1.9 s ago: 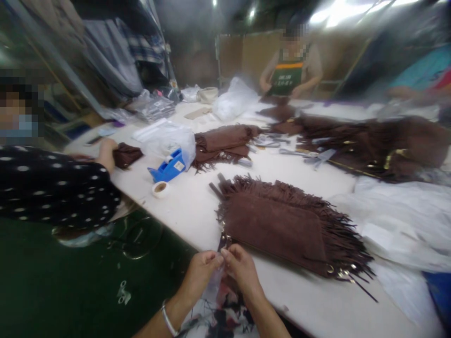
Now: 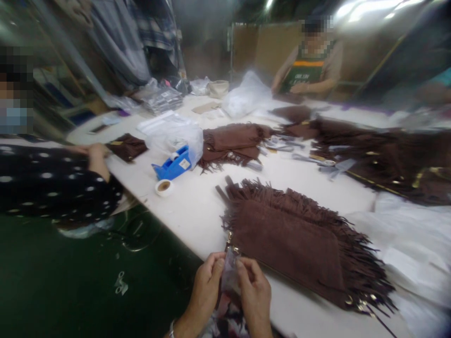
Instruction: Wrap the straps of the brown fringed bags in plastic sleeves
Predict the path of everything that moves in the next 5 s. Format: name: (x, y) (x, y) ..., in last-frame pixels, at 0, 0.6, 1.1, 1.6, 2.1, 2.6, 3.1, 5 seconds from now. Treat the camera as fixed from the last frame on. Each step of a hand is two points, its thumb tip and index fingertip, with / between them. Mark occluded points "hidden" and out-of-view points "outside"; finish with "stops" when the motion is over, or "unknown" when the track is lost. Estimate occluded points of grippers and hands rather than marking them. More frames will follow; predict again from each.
left hand: (223, 258)/(229, 255) (227, 255)/(228, 257) (236, 251)/(233, 255) (236, 246)/(232, 250) (233, 258)/(229, 259) (233, 258)/(236, 262) (234, 258)/(232, 261) unknown
right hand: (240, 263)/(236, 265) (239, 260)/(236, 266) (241, 259)/(239, 261) (242, 257)/(239, 256) (241, 267)/(239, 268) (239, 261)/(237, 263) (238, 266)/(234, 263) outside

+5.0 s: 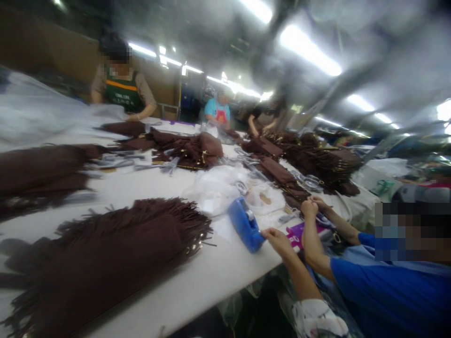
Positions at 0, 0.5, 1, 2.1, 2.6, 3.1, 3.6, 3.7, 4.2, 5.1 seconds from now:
brown fringed bag with wrist strap: hidden hidden (111, 267) (109, 263) (115, 264) (117, 265) (116, 269) (117, 269) (127, 264) (123, 267)
right hand: (262, 230)/(263, 238) (269, 242)/(269, 251) outside outside outside outside outside outside outside outside

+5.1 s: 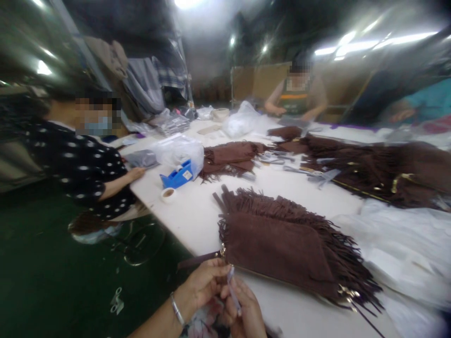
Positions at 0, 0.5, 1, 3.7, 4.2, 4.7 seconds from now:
brown fringed bag with wrist strap: (275, 247) (274, 249) (265, 243) hidden (275, 228) (275, 228)
short clear plastic sleeve: (233, 289) (236, 287) (230, 281) (255, 267) stops
left hand: (231, 268)/(230, 268) (231, 269)/(234, 273) (235, 264)/(238, 265) unknown
right hand: (232, 281)/(228, 286) (235, 281)/(229, 286) (241, 273)/(230, 279) unknown

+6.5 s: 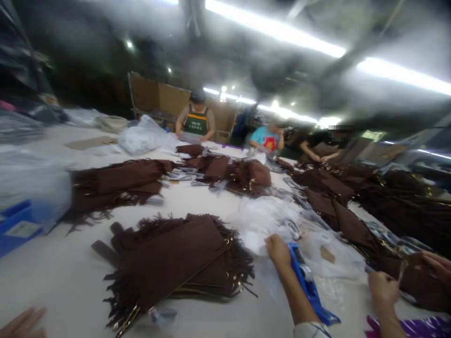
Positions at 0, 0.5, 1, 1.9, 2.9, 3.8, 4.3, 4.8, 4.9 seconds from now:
long clear plastic sleeve: hidden (265, 249) (245, 283) outside outside outside outside outside outside

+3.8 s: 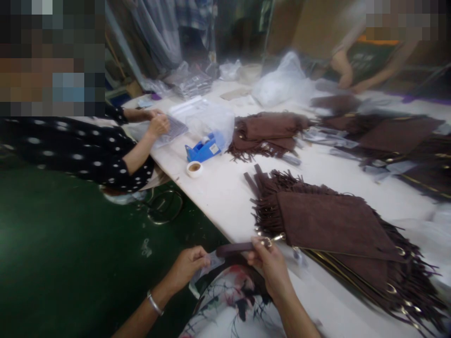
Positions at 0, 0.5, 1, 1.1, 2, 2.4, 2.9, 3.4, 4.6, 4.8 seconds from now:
long clear plastic sleeve: (204, 269) (203, 271) (202, 277) (202, 277) (205, 273) (205, 276) (207, 277) (210, 278) (245, 265) (254, 260)
left hand: (210, 260)/(208, 264) (211, 260)/(207, 265) (212, 263)/(208, 269) (213, 264)/(208, 270) (212, 262)/(209, 271) (213, 266)/(210, 275) (214, 262)/(212, 270) (221, 264)/(224, 267) (252, 253)/(252, 259) (267, 242)/(269, 252)
right hand: (253, 238)/(254, 240) (254, 240)/(253, 243) (254, 242)/(253, 245) (254, 242)/(253, 245) (263, 241)/(261, 242) (262, 239)/(261, 240) (263, 241)/(261, 241) (258, 243)/(257, 242) (282, 238)/(276, 252) (280, 239)/(272, 242)

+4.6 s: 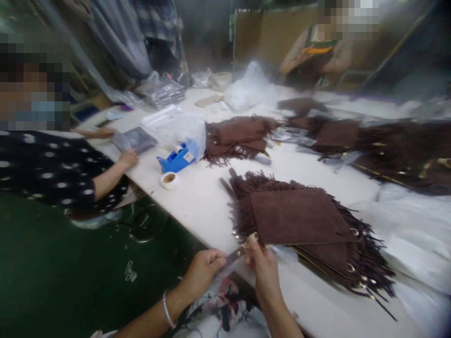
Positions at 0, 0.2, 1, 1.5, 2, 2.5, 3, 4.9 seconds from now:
long clear plastic sleeve: (221, 272) (229, 266) (243, 261) (237, 267) (237, 267) (243, 268) (243, 277) hidden
left hand: (227, 259)/(229, 265) (240, 245)/(244, 254) (254, 236)/(254, 241) (259, 233)/(258, 236) (253, 233)/(254, 232) (253, 244)/(249, 243) (251, 250)/(248, 251) unknown
right hand: (253, 239)/(250, 254) (252, 240)/(247, 244) (252, 252)/(249, 251) (253, 254)/(248, 262) (261, 251)/(255, 252) (257, 250)/(255, 251) (259, 254)/(256, 257) outside

